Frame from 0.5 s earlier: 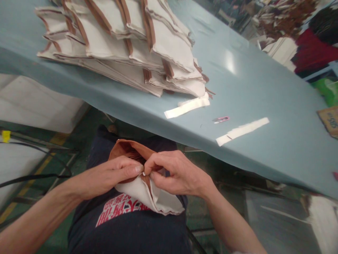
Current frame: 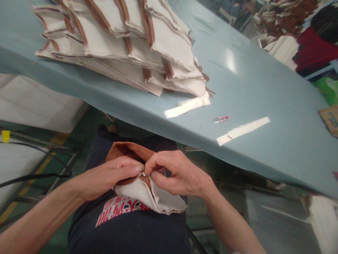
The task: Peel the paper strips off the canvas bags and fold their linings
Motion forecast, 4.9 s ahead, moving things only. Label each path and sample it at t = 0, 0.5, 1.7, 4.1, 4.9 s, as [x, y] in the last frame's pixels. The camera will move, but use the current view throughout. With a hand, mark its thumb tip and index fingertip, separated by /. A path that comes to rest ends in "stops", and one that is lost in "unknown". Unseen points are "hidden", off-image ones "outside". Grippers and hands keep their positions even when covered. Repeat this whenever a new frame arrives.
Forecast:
white canvas bag with brown lining: [144, 183] [145, 184] [147, 183] [122, 186] [129, 172]
left hand: [148, 172]/[134, 183] [147, 173]/[132, 187] [149, 176]/[128, 183] [116, 165]/[105, 184] [131, 150]/[109, 166]
right hand: [155, 172]/[146, 178] [156, 173]/[146, 183] [151, 172]/[144, 171] [125, 174]/[135, 184] [112, 156]/[152, 154]

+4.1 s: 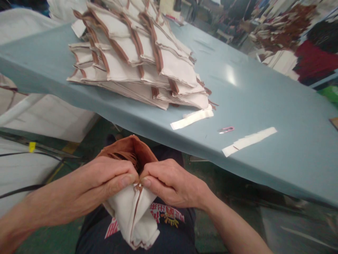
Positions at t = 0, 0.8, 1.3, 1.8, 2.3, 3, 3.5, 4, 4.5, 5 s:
white canvas bag with brown lining: [133, 196] [139, 181] [139, 189] [146, 183] [155, 174] [155, 174] [147, 158] [154, 164] stops
white paper strip: [192, 119] [192, 119] [192, 119] [192, 119] [192, 119] [192, 119] [192, 119] [193, 116] [193, 116] [219, 110]
left hand: [131, 175]/[120, 193] [145, 161]/[125, 175] [141, 169]/[127, 184] [136, 155]/[123, 176] [145, 155]/[134, 166] [148, 153]/[144, 168] [150, 147]/[149, 158] [165, 138]/[168, 131] [170, 133]/[170, 125] [168, 132]/[169, 125]
right hand: [139, 183]/[148, 193] [130, 167]/[163, 164] [143, 164]/[152, 174] [141, 148]/[150, 162] [143, 137]/[154, 149] [166, 136]/[164, 143] [171, 128]/[173, 127] [179, 121]/[179, 127] [205, 107]/[201, 115] [254, 91]/[248, 94]

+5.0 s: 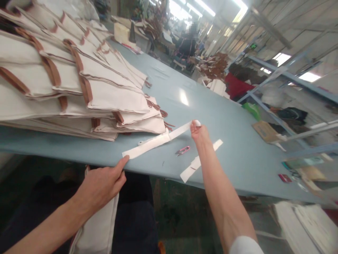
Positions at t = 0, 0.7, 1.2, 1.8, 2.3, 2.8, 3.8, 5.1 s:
white canvas bag with brown lining: [99, 217] [99, 217] [99, 217] outside outside outside [63, 251] [55, 253]
white paper strip: [178, 131] [167, 132] [63, 240] outside outside outside outside outside
left hand: [119, 171]/[124, 159] [126, 178]/[130, 167] unknown
right hand: [199, 116]/[197, 118] [175, 114]/[172, 129] [87, 175]/[116, 202] [116, 203]/[125, 191] outside outside outside outside

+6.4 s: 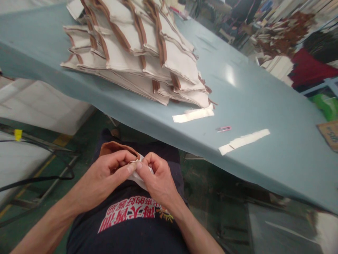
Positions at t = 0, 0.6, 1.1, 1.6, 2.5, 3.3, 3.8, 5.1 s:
white canvas bag with brown lining: [134, 168] [135, 166] [137, 174] [138, 177] [139, 165] [140, 165] [143, 173] [144, 177]
white paper strip: [139, 166] [140, 166] [138, 169] [137, 174] [145, 163] [146, 166] [146, 173] [147, 181]
left hand: [140, 166]/[138, 171] [139, 165]/[137, 171] [130, 171]/[133, 173] [134, 168]/[128, 182] [143, 164]/[140, 172] [143, 168]/[147, 176] [144, 174]/[146, 181] [145, 176]/[148, 180]
right hand: [132, 162]/[145, 172] [136, 165]/[143, 174] [146, 164]/[144, 168] [137, 174]/[129, 178] [145, 166]/[149, 168] [148, 170]/[144, 177] [148, 166]/[151, 171] [147, 172]/[150, 176]

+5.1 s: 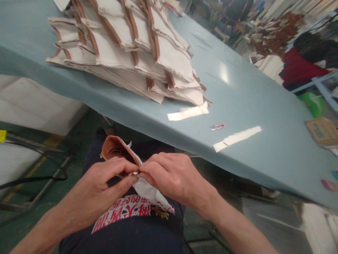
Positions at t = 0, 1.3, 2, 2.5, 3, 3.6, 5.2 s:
white canvas bag with brown lining: [137, 176] [136, 182] [138, 188] [131, 196] [128, 189] [133, 189] [141, 189]
white paper strip: [140, 180] [134, 182] [130, 191] [124, 205] [125, 198] [128, 184] [142, 187]
left hand: [139, 175]/[142, 180] [138, 175]/[133, 182] [133, 168]/[123, 181] [116, 173]/[114, 192] [124, 171]/[114, 183] [132, 178]/[124, 180] [128, 176]/[123, 185]
right hand: [140, 171]/[143, 175] [141, 158]/[141, 160] [140, 162]/[137, 161] [118, 178]/[135, 182] [103, 175]/[129, 179] [126, 181]/[139, 181] [135, 180]/[140, 182]

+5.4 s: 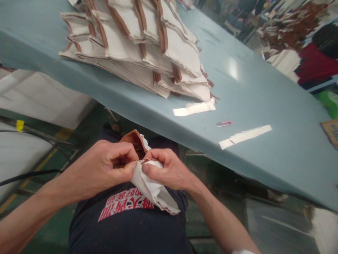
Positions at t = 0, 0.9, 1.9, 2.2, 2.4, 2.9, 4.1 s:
white canvas bag with brown lining: [146, 176] [142, 179] [147, 178] [150, 175] [150, 174] [141, 179] [141, 181]
white paper strip: [147, 176] [148, 181] [151, 182] [154, 181] [156, 179] [151, 187] [149, 205]
left hand: [134, 165]/[130, 175] [135, 165]/[134, 175] [139, 166]/[147, 169] [138, 168]/[147, 171] [139, 168]/[150, 170] [135, 163]/[133, 183] [135, 184]/[122, 203]
right hand: [140, 171]/[145, 170] [139, 168]/[149, 172] [147, 172]/[154, 173] [148, 171]/[153, 172] [150, 165]/[153, 170] [150, 177]/[152, 179] [143, 190]/[148, 189]

